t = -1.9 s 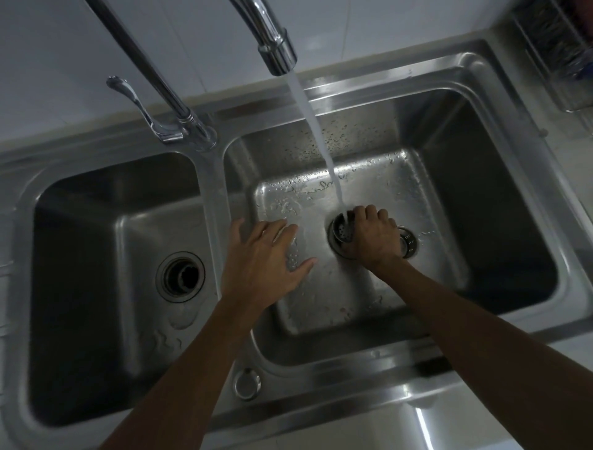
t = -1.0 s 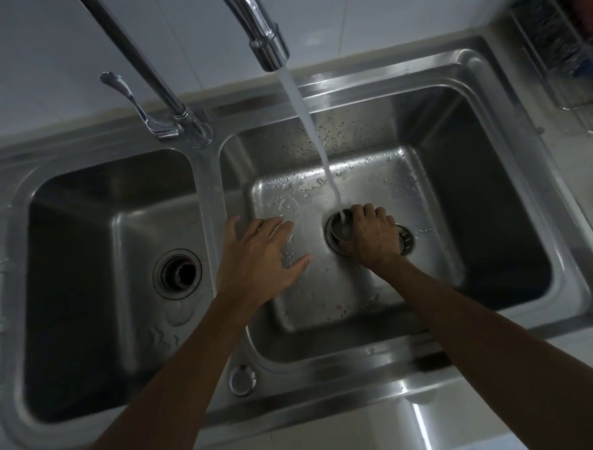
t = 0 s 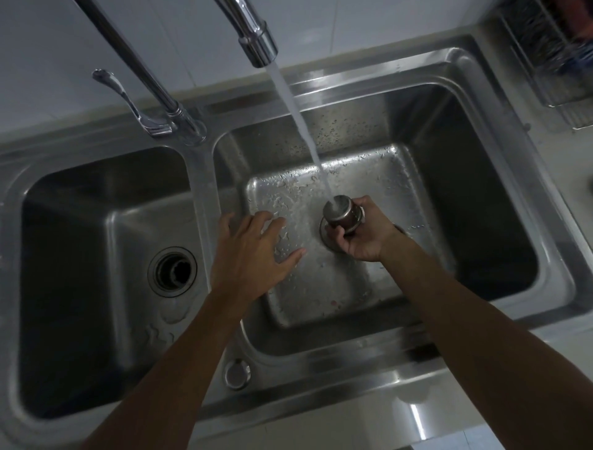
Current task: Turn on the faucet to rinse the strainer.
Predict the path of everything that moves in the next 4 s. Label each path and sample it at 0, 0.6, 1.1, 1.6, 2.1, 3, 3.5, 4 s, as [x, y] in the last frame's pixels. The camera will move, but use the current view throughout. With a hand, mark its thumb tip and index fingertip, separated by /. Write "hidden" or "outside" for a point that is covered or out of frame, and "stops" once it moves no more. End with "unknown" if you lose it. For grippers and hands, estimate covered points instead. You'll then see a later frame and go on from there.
round steel sink strainer: [343, 212] [337, 216] [338, 215] [346, 216] [351, 218] [301, 245] [304, 249] [308, 252]
left hand: [301, 248]/[277, 219] [301, 248]/[276, 220] [302, 248]/[279, 216] [302, 248]/[276, 220] [302, 249]/[277, 220] [299, 246]/[277, 215] [299, 243]/[279, 209] [138, 123]/[80, 93]
right hand: [345, 203]/[327, 216] [329, 228]/[349, 199] [332, 230]/[350, 200] [348, 207]/[332, 226] [356, 207]/[330, 227] [298, 264]/[311, 230] [299, 271]/[313, 234] [215, 95]/[212, 116]

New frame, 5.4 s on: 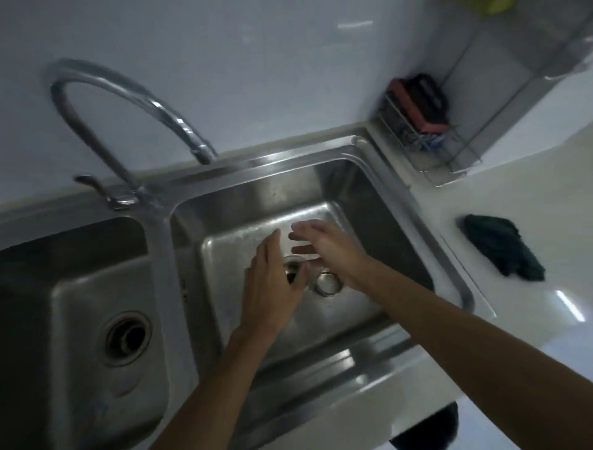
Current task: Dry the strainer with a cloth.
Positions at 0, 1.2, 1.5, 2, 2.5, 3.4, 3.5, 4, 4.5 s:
round steel sink strainer: [327, 283] [327, 283] [322, 275] [274, 261] [293, 257] [331, 250] [330, 249] [321, 283] [319, 303]
dark green cloth: [501, 245] [407, 212] [365, 228] [295, 239] [324, 226] [406, 266] [417, 256] [428, 218] [410, 235]
left hand: [307, 260]/[278, 227] [343, 300]/[329, 263] [321, 258]/[325, 264] [277, 235]/[302, 236] [297, 219]/[321, 222] [346, 266]/[323, 213] [347, 267]/[324, 215] [336, 298]/[312, 262] [328, 294]/[305, 270]
right hand: [290, 224]/[288, 228] [388, 223]/[388, 208] [357, 238]/[357, 222] [300, 253]/[292, 228] [317, 226]/[304, 204] [333, 240]/[324, 245] [339, 235]/[330, 240] [402, 205]/[384, 204] [391, 225]/[377, 225]

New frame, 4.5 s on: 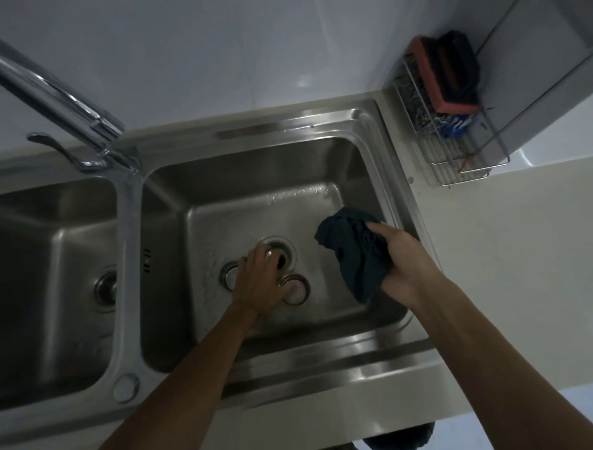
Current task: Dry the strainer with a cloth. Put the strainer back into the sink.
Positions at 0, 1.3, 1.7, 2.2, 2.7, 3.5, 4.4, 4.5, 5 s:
round steel sink strainer: [229, 276] hidden [180, 247] [188, 249] [196, 252] [327, 244] [403, 247] [392, 247] [289, 249]
dark green cloth: [355, 250] [157, 245] [239, 264] [220, 232] [232, 261] [468, 191] [491, 265] stops
left hand: [297, 284]/[280, 255] [143, 245]/[177, 238] [197, 240]/[174, 213] [210, 259]/[174, 197] [219, 267]/[184, 205] [360, 265]/[322, 203] [427, 272]/[399, 200] [406, 265]/[378, 203] [302, 285]/[270, 245]
right hand: [365, 226]/[351, 223] [142, 238]/[152, 213] [236, 226]/[216, 235] [195, 247]/[187, 236] [205, 232]/[186, 238] [537, 148]/[508, 138] [399, 269]/[415, 230] [379, 273]/[394, 235] [277, 268]/[292, 231]

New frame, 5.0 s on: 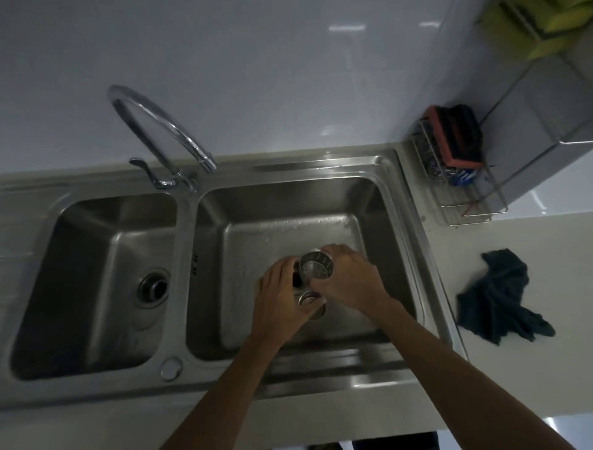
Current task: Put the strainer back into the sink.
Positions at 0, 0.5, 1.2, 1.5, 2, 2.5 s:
round steel sink strainer: [316, 266] [293, 274] stops
round steel sink strainer: [312, 303] [312, 303] [306, 305] [309, 302] [223, 242] [121, 282]
left hand: [325, 297]/[300, 261] [283, 305]/[262, 272] [281, 305]/[258, 272] [288, 310]/[264, 274] [201, 269]/[172, 239] [111, 315]/[83, 291]
right hand: [307, 280]/[320, 252] [290, 287]/[298, 260] [295, 323]/[300, 283] [307, 321]/[309, 284] [209, 270]/[220, 223] [114, 302]/[119, 268]

